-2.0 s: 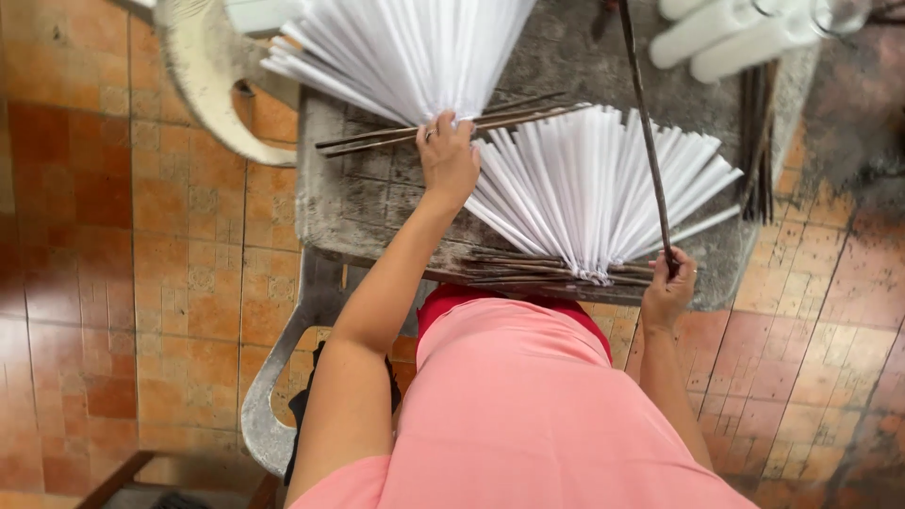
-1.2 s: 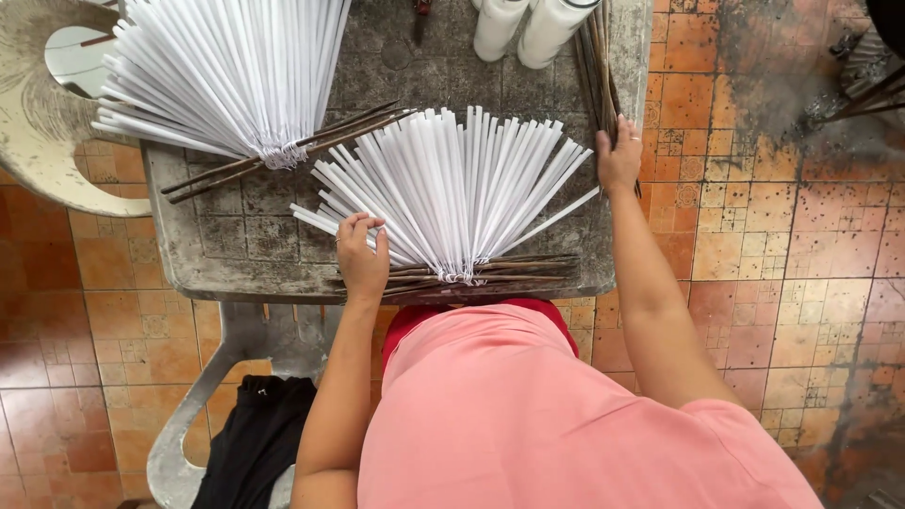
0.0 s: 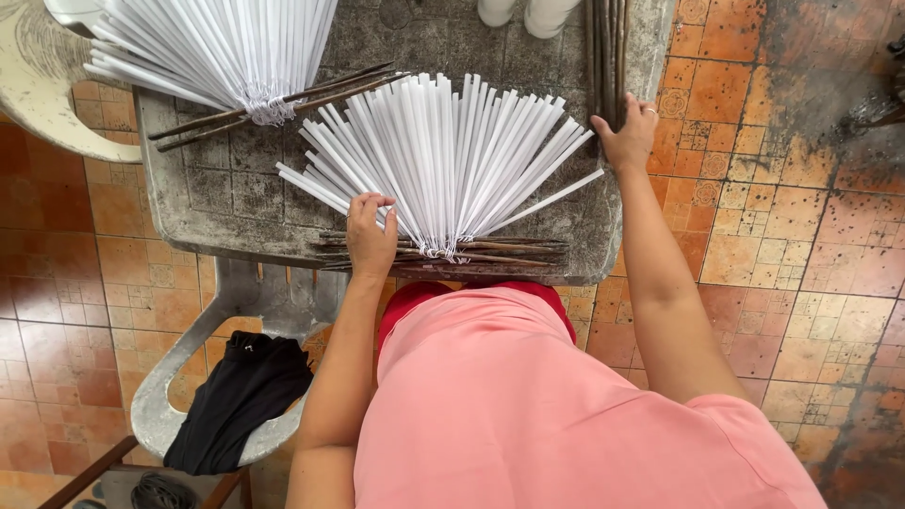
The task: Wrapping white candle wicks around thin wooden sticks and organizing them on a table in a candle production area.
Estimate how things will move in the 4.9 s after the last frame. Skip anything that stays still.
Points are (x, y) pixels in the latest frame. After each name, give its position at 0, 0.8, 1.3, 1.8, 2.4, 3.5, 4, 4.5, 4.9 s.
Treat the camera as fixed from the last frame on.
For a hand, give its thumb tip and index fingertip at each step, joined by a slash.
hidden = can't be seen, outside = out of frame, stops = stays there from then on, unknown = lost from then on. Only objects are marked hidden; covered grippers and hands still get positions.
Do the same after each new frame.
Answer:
wooden stick with white candles: hidden hidden (430, 253) (364, 176) (307, 163) outside (243, 240) (242, 200) (274, 204)
wooden stick with white candles: hidden hidden hidden (445, 254) (442, 237) (480, 162) (577, 103) (533, 102) (500, 100)
left hand: (390, 211)/(392, 205) (409, 247)/(409, 237) (405, 257)/(401, 248) (376, 184)/(356, 181) (317, 164)/(322, 162) outside (190, 262)/(189, 252) (208, 215)/(203, 201) (233, 222)/(219, 218)
right hand: (594, 116)/(621, 95) (508, 208)/(516, 206) (460, 265)/(463, 258) (465, 249)/(482, 242) (457, 249)/(468, 247) (498, 187)/(496, 184) (590, 128)/(592, 128) (603, 77)/(613, 90) (550, 116)/(573, 137)

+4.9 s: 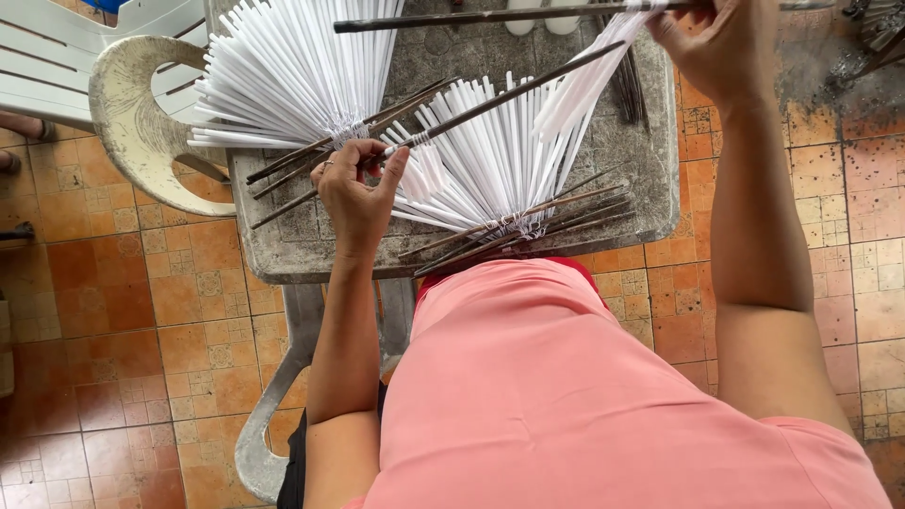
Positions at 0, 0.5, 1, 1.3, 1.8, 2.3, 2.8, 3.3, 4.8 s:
wooden stick with white candles: (436, 131) (428, 147) (424, 145) (428, 139) (432, 127) (533, 125) (564, 106) (535, 97) (507, 114)
wooden stick with white candles: (608, 9) (612, 17) (597, 28) (579, 55) (571, 71) (469, 125) (747, 127) (640, 30) hidden
left hand: (405, 152)/(386, 158) (389, 156)/(376, 174) (388, 162)/(375, 174) (391, 154)/(378, 167) (401, 135)/(383, 144) (483, 154)/(491, 140) (494, 154)/(495, 144) (491, 152)/(484, 135) (467, 152)/(465, 133)
right hand: (649, 15)/(678, 18) (662, 28)/(683, 53) (652, 35)/(701, 63) (653, 68)/(668, 56) (642, 74)/(639, 65) (556, 134)/(547, 127) (749, 137)/(763, 136) (650, 76)/(650, 60) (531, 215)/(535, 214)

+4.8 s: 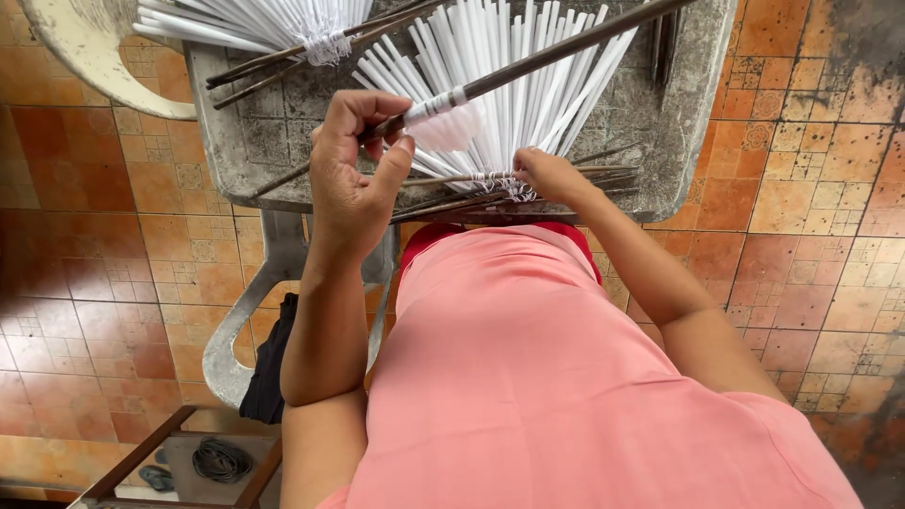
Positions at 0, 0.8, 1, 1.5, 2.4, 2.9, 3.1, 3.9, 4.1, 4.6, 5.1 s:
wooden stick with white candles: (460, 96) (347, 112) (427, 115) (395, 78) (394, 74) (401, 74) (401, 79) (554, 99) (562, 73) (573, 1) outside
wooden stick with white candles: (509, 175) outside outside outside outside (554, 15) (547, 23) (571, 97) (747, 107) outside outside
left hand: (403, 139)/(403, 115) (251, 153)/(259, 122) (331, 151)/(346, 126) (337, 112)/(328, 110) (334, 106)/(315, 100) (354, 98)/(336, 93) (362, 100)/(342, 91) (483, 159)/(480, 149) (492, 140)/(487, 136) (500, 110)/(495, 116) (510, 70)/(510, 71)
right hand: (514, 174)/(519, 174) outside outside (705, 25)/outside outside outside outside (645, 96)/(650, 92) (742, 126)/(755, 129) outside outside

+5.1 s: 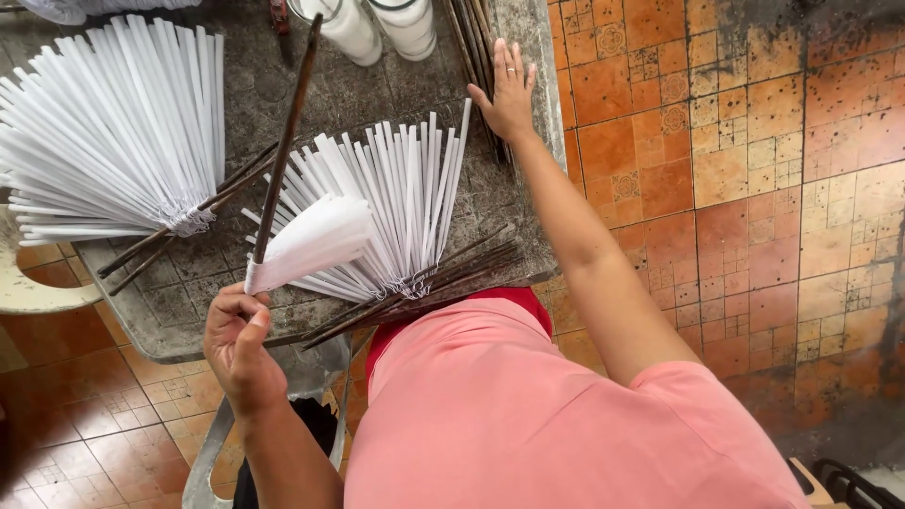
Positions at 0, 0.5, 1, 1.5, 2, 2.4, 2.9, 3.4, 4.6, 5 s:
wooden stick with white candles: (276, 191) (252, 271) (159, 425) outside (12, 503) outside outside (40, 422) (157, 378) (172, 362)
wooden stick with white candles: hidden hidden (405, 296) (402, 287) (388, 292) (374, 273) (333, 236) (335, 358) (237, 415) (235, 421)
left hand: (260, 317)/(261, 316) (234, 361)/(237, 358) (158, 486)/(158, 472) outside outside outside (1, 458)/outside outside/(99, 439) (247, 418)/(219, 420) (241, 407)/(235, 376)
right hand: (467, 84)/(498, 43) (494, 160)/(494, 134) (408, 300)/(416, 285) (440, 284)/(442, 277) (433, 296)/(436, 288) (450, 281)/(445, 282) (436, 250)/(438, 261) (414, 380)/(416, 379) (242, 422)/(233, 412) (238, 424)/(229, 424)

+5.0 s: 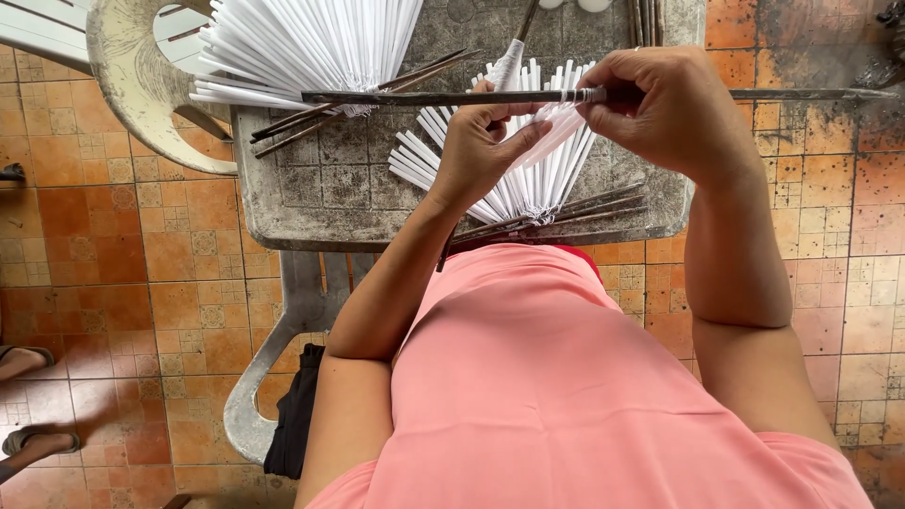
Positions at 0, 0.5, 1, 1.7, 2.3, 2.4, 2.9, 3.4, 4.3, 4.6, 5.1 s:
wooden stick with white candles: (509, 64) (508, 59) (521, 74) (510, 68) (487, 115) (485, 116) (484, 118) (473, 116) (474, 83) (384, 72) (261, 67)
wooden stick with white candles: (591, 96) (573, 100) (590, 94) (635, 70) (686, 33) (683, 28) (680, 28) (662, 22) (553, 107) (614, 111) (614, 100)
left hand: (548, 128)/(542, 105) (558, 122)/(550, 103) (545, 146)/(548, 116) (507, 148)/(463, 59) (432, 155)/(438, 143) (428, 155)/(434, 146) (433, 151)/(436, 141) (425, 137)/(406, 152) (454, 116)/(455, 146) (388, 104)/(381, 147) (291, 63)/(279, 112)
right hand: (585, 106)/(581, 101) (569, 112)/(563, 100) (578, 83)/(601, 94) (643, 9)/(663, 22) outside/(719, 15) outside/(718, 9) outside/(711, 4) outside/(690, 12) (587, 119)/(558, 112) (637, 129)/(627, 128) (610, 109)/(604, 108)

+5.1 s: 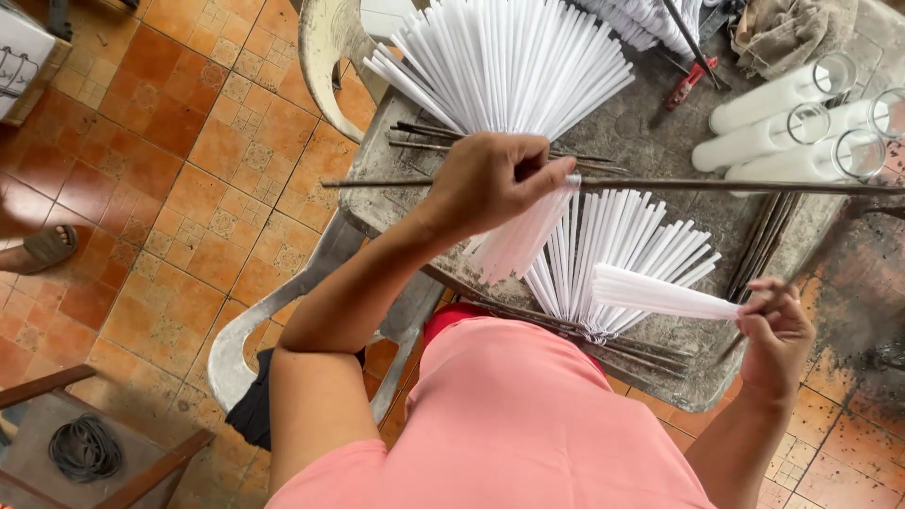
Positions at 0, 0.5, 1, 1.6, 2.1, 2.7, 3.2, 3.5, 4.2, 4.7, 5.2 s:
wooden stick with white candles: (573, 184) (550, 33) (506, 146) (514, 144) (624, 163) hidden hidden hidden hidden hidden hidden
wooden stick with white candles: (756, 314) (769, 302) (764, 297) (800, 301) (756, 318) (532, 279) (442, 261) (455, 257) (469, 255) stops
wooden stick with white candles: hidden hidden hidden hidden hidden hidden hidden hidden hidden (589, 329) (633, 324)
left hand: (567, 169)/(525, 194) (564, 33)/(539, 64) (518, 147)/(498, 157) (535, 161)/(522, 146) (745, 317)/(737, 308) (573, 286)/(565, 282) (451, 260)/(453, 255) (456, 256)/(449, 249) (462, 240)/(455, 226) (554, 329)/(561, 309) (621, 329)/(601, 322)
right hand: (744, 316)/(746, 317) (747, 296)/(751, 297) (735, 296)/(735, 294) (785, 310)/(792, 307) (794, 339)/(810, 316) (741, 315)/(735, 309) (524, 249)/(523, 240) (473, 267)/(463, 237) (528, 274)/(521, 252) (623, 355)/(643, 340) (678, 351)/(695, 350)

